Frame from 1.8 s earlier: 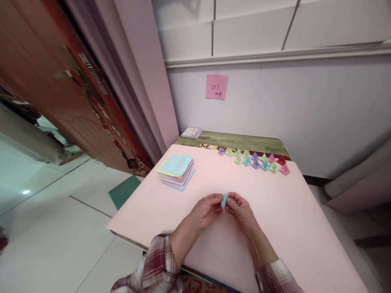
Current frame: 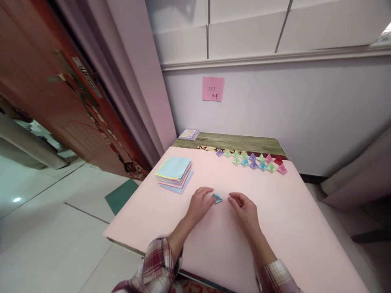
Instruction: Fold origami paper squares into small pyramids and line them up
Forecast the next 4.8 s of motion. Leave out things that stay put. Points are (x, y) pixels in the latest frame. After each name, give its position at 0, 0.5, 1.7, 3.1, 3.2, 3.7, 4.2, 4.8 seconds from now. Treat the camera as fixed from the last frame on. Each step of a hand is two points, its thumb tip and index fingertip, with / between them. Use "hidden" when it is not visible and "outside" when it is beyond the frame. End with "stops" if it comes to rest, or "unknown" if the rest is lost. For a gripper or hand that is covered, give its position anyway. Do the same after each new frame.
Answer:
left hand: (215, 200)/(214, 191) (215, 196)/(217, 195) (213, 203)/(219, 201) (216, 199)/(217, 203) stops
right hand: (229, 199)/(230, 195) (218, 197)/(218, 197) (227, 203)/(221, 200) (224, 202)/(222, 205) (224, 202)/(222, 205) (224, 203)/(222, 205) (224, 204)/(220, 204) (223, 208)/(219, 208)

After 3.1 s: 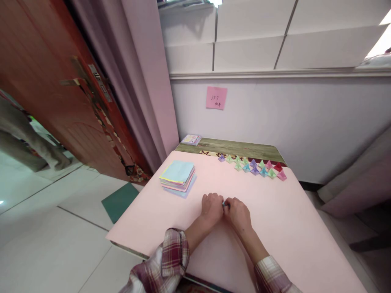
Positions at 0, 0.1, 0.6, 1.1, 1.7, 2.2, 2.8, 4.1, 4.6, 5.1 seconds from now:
small blue origami pyramid: (224, 205) (224, 204) (226, 207) (226, 207) (222, 207) (220, 204) (230, 179) (230, 164) stops
left hand: (221, 203)/(222, 206) (222, 203)/(223, 207) (224, 203)/(224, 207) (223, 204)/(223, 208) (221, 205)/(221, 206) (215, 201)/(219, 194) (207, 195)/(207, 191) (189, 182)/(189, 179) (185, 181)/(182, 175) (180, 173)/(183, 174)
right hand: (228, 205)/(226, 208) (228, 205)/(226, 208) (228, 207)/(226, 209) (228, 208)/(224, 208) (228, 211)/(223, 211) (225, 210)/(221, 211) (233, 183)/(232, 184) (240, 205)/(241, 206) stops

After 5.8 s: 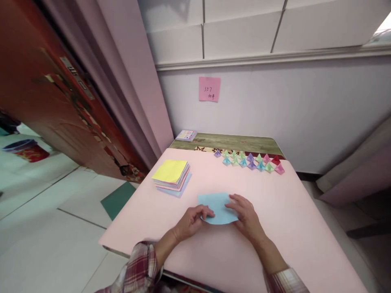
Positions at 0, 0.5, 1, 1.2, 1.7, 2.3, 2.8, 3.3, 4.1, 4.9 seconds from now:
light blue origami paper square: (217, 208) (216, 200) (214, 200) (214, 201) (226, 190) (218, 196) (219, 196) (218, 195) (224, 199) (226, 205)
left hand: (204, 223)/(205, 221) (211, 215)/(218, 211) (214, 216)/(218, 211) (214, 216)/(218, 212) (217, 197)/(221, 201) (220, 197)/(221, 195) (221, 198)/(222, 196) (219, 197)/(223, 197) (226, 203)/(223, 200) (226, 206)/(224, 207)
right hand: (237, 214)/(227, 206) (226, 206)/(229, 209) (222, 202)/(227, 192) (221, 204)/(226, 194) (233, 196)/(234, 200) (232, 206)/(228, 198) (231, 207)/(228, 202) (232, 200)/(233, 201) (229, 203)/(229, 205) (234, 200)/(235, 191)

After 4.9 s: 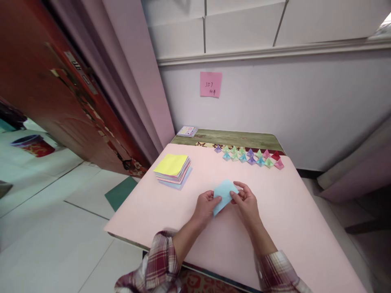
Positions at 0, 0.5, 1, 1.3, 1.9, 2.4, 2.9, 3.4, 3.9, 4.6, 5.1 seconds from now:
light blue origami paper square: (224, 195) (223, 193) (221, 196) (221, 196) (220, 202) (222, 196) (222, 204) (218, 213) (226, 196) (222, 198) (223, 198)
right hand: (232, 192)/(233, 184) (225, 197)/(228, 184) (224, 199)/(224, 187) (224, 198)/(224, 189) (229, 192)/(228, 187) (227, 193)/(225, 190) (222, 201)/(228, 207) (217, 208)/(227, 212) (225, 195)/(227, 203) (223, 195)/(223, 199) (225, 195)/(223, 199)

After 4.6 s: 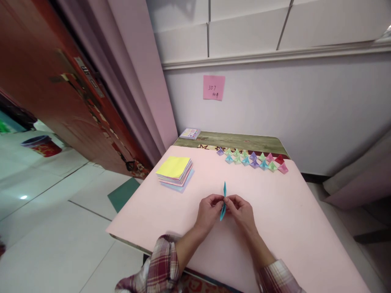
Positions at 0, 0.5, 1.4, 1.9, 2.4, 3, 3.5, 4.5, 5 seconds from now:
light blue origami paper square: (224, 202) (226, 202) (221, 201) (222, 200) (218, 203) (225, 195) (226, 194) (226, 198) (225, 205)
left hand: (225, 201)/(226, 200) (224, 198)/(224, 201) (221, 201)/(220, 191) (221, 197)/(218, 191) (213, 192)/(215, 193) (220, 191)/(222, 187) (219, 190)/(223, 189) (225, 194)/(223, 195) (228, 194)/(225, 196)
right hand: (226, 199)/(225, 202) (228, 198)/(226, 203) (232, 202)/(228, 198) (234, 204)/(225, 193) (227, 210)/(221, 196) (234, 194)/(233, 193) (233, 198)/(232, 192) (232, 192)/(234, 197) (230, 195)/(233, 191)

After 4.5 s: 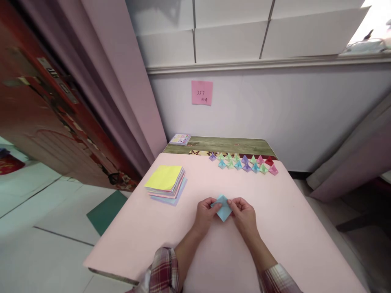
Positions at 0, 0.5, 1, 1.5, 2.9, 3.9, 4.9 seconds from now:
light blue origami paper square: (223, 208) (223, 215) (219, 205) (225, 208) (226, 211) (227, 203) (224, 206)
left hand: (222, 204)/(220, 205) (225, 203)/(222, 205) (216, 196)/(216, 200) (224, 202)/(224, 204) (221, 203)/(220, 208) (225, 205)/(224, 204) (224, 206)/(223, 211)
right hand: (230, 201)/(231, 206) (228, 204)/(230, 200) (225, 211)/(225, 214) (227, 208)/(227, 207) (230, 207)/(231, 211) (234, 203)/(232, 204) (231, 206)/(228, 211)

